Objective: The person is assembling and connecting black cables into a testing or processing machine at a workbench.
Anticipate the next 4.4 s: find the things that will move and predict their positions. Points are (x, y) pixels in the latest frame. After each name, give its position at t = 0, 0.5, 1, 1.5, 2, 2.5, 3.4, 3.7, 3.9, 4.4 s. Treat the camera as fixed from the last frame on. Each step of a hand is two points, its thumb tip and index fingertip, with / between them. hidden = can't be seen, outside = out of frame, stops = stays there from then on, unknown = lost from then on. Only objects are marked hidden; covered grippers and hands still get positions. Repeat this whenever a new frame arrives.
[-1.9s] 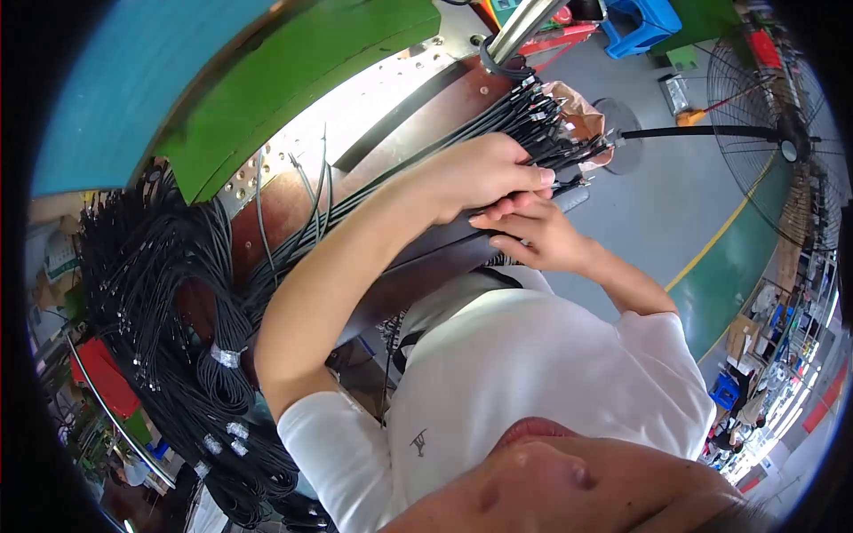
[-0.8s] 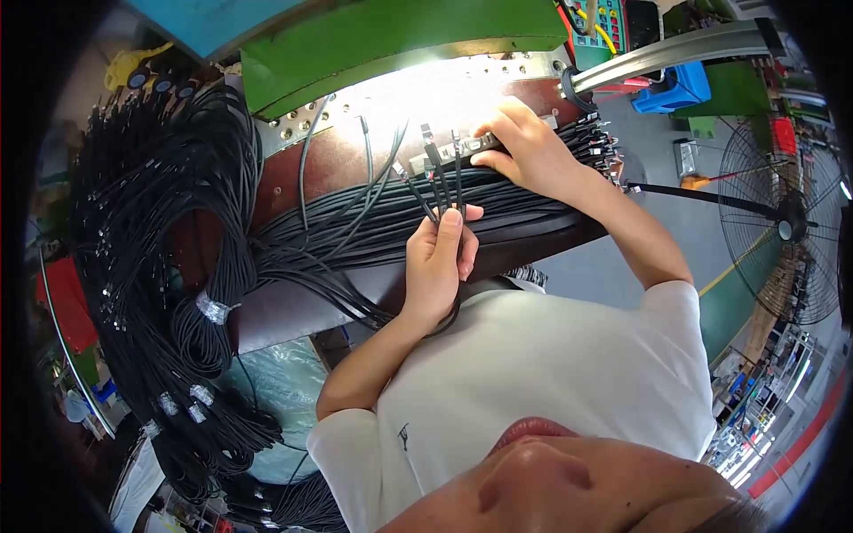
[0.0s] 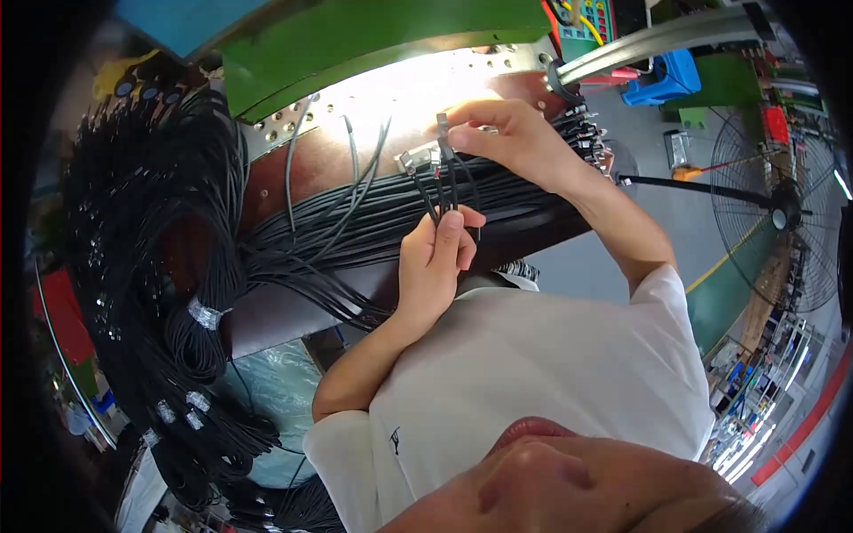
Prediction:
bunch of four black cables: (446, 203) (450, 196) (454, 194) (475, 187) (503, 188) (516, 162) (506, 201) stops
bunch of four black cables: (349, 173) (349, 173) (349, 173) (349, 173) (349, 173) (349, 173) (346, 129) (397, 113) (399, 116) hidden
metal connector jig bar: (460, 147) (460, 147) (467, 143) (467, 142) (471, 143) (469, 140) (467, 137) (478, 140) stops
left hand: (453, 210)/(476, 223) (453, 199)/(476, 211) (460, 193)/(486, 220) (456, 176)/(486, 193) (502, 177)/(492, 198) (538, 161)/(521, 152) (304, 45)/(329, 47) (390, 41)/(424, 49) (379, 46)/(417, 58) (76, 284)/(97, 263)
right hand: (449, 140)/(443, 133) (475, 141)/(477, 122) (475, 150)/(469, 138) (508, 137)/(502, 125) (512, 142)/(504, 134) (522, 131)/(522, 123) (524, 135)/(513, 122) (450, 9)/(448, 12) (420, 1)/outside (446, 83)/(437, 63)

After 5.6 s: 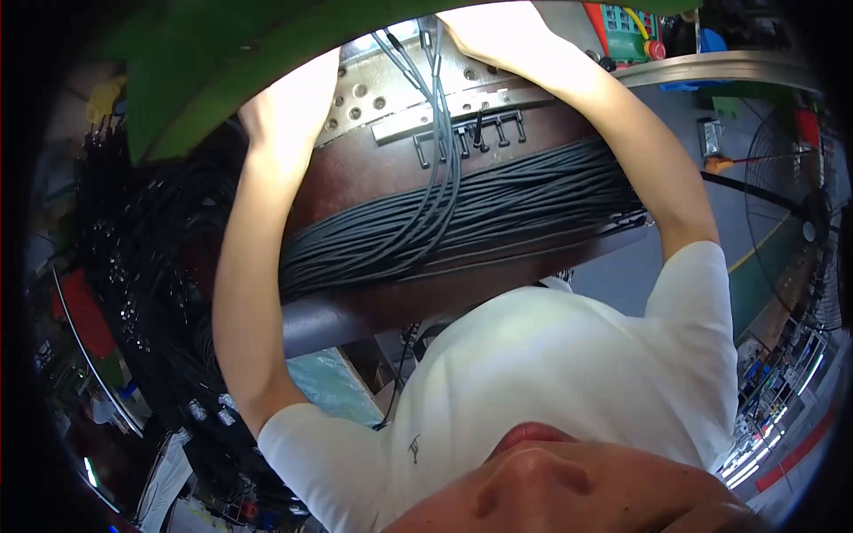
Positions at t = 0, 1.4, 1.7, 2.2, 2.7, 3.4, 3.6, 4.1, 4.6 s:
bunch of four black cables: (437, 113) (441, 125) (441, 125) (441, 125) (363, 178) (402, 226) stops
bunch of four black cables: hidden hidden hidden hidden hidden hidden (512, 233) (572, 224) (486, 210)
metal connector jig bar: (460, 108) (460, 108) (460, 108) (460, 108) (465, 100) (454, 109) (476, 125) (487, 151) (503, 158)
black plastic molding runner: (469, 133) (469, 133) (469, 133) (469, 133) (510, 122) hidden hidden hidden hidden
left hand: (351, 37)/(354, 29) (378, 311)/(370, 304) (373, 302)/(368, 295) (402, 317)/(396, 300) (472, 265)/(443, 178) (349, 252)/(342, 240) (519, 248)/(494, 232) (570, 241)/(582, 251) (497, 223)/(509, 203)
right hand: (456, 30)/(445, 16) (591, 229)/(592, 211) (589, 224)/(589, 206) (595, 251)/(597, 236) (548, 123)/(562, 95) (484, 111)/(483, 86) (505, 120)/(495, 98) (529, 143)/(513, 122) (503, 207)/(503, 196)

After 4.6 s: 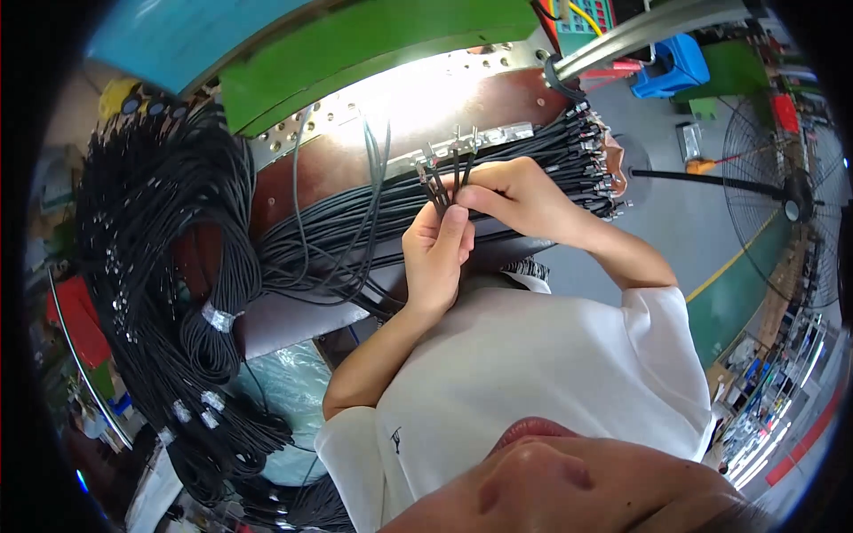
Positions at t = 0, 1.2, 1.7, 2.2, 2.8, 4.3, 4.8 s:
bunch of four black cables: (446, 193) (420, 206) (460, 208) (463, 197) (482, 203) (491, 211) (475, 220)
metal connector jig bar: hidden hidden hidden hidden hidden (377, 75) (379, 119)
metal connector jig bar: (460, 147) (441, 152) (448, 154) (457, 147) (458, 147) (458, 150) (436, 155)
black plastic molding runner: hidden hidden hidden hidden hidden (370, 83) (374, 149)
left hand: (455, 202)/(467, 187) (429, 213)/(462, 219) (465, 219)/(493, 229) (430, 187)/(459, 203) (417, 197)/(418, 178) (116, 311)/(129, 320) (444, 207)/(459, 225)
right hand: (461, 190)/(463, 182) (457, 157)/(456, 141) (473, 152)/(463, 141) (491, 144)/(487, 136) (500, 145)/(502, 135) (408, 54)/(397, 34) (459, 151)/(446, 135)

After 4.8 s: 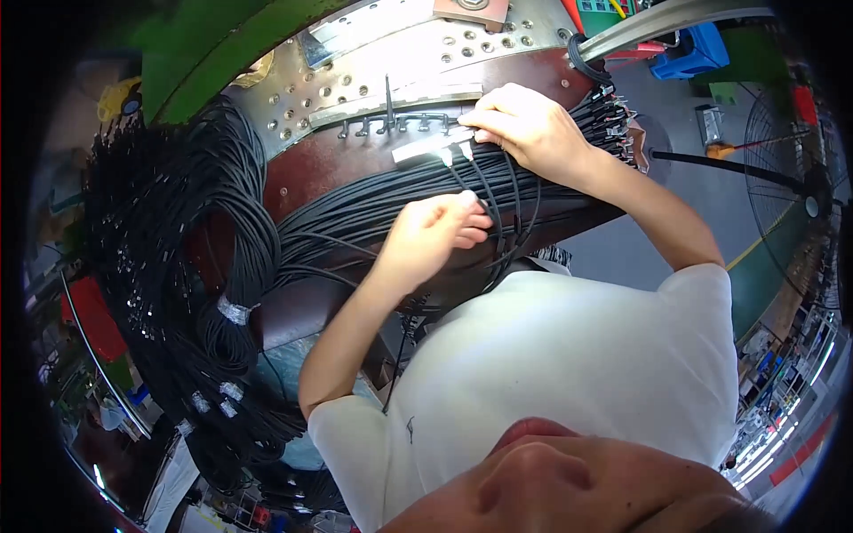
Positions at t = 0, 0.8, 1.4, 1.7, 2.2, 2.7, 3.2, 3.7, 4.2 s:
bunch of four black cables: (500, 207) (424, 94) (428, 104) (431, 104) (431, 119) (431, 119) (431, 119) (431, 119) (333, 158)
metal connector jig bar: (396, 101) (396, 101) (396, 101) (396, 101) (396, 101) (396, 101) (396, 101) (387, 110) (397, 72)
black plastic molding runner: (393, 123) (393, 123) (393, 123) (393, 123) (393, 123) (393, 123) (393, 123) (393, 123) (312, 148)
left hand: (468, 193)/(483, 211) (354, 25)/(341, 16) (347, 40)/(325, 24) (350, 39)/(326, 27) (379, 317)/(384, 288) (381, 298)/(368, 290) (385, 283)/(373, 273) (539, 231)/(545, 184) (373, 232)/(326, 179)
right hand: (484, 134)/(469, 118) (422, 25)/(408, 15) (431, 14)/outside outside (676, 133)/(676, 109) (584, 214)/(583, 197) (587, 210)/(588, 191) (454, 101)/(448, 73) (461, 69)/(450, 58)

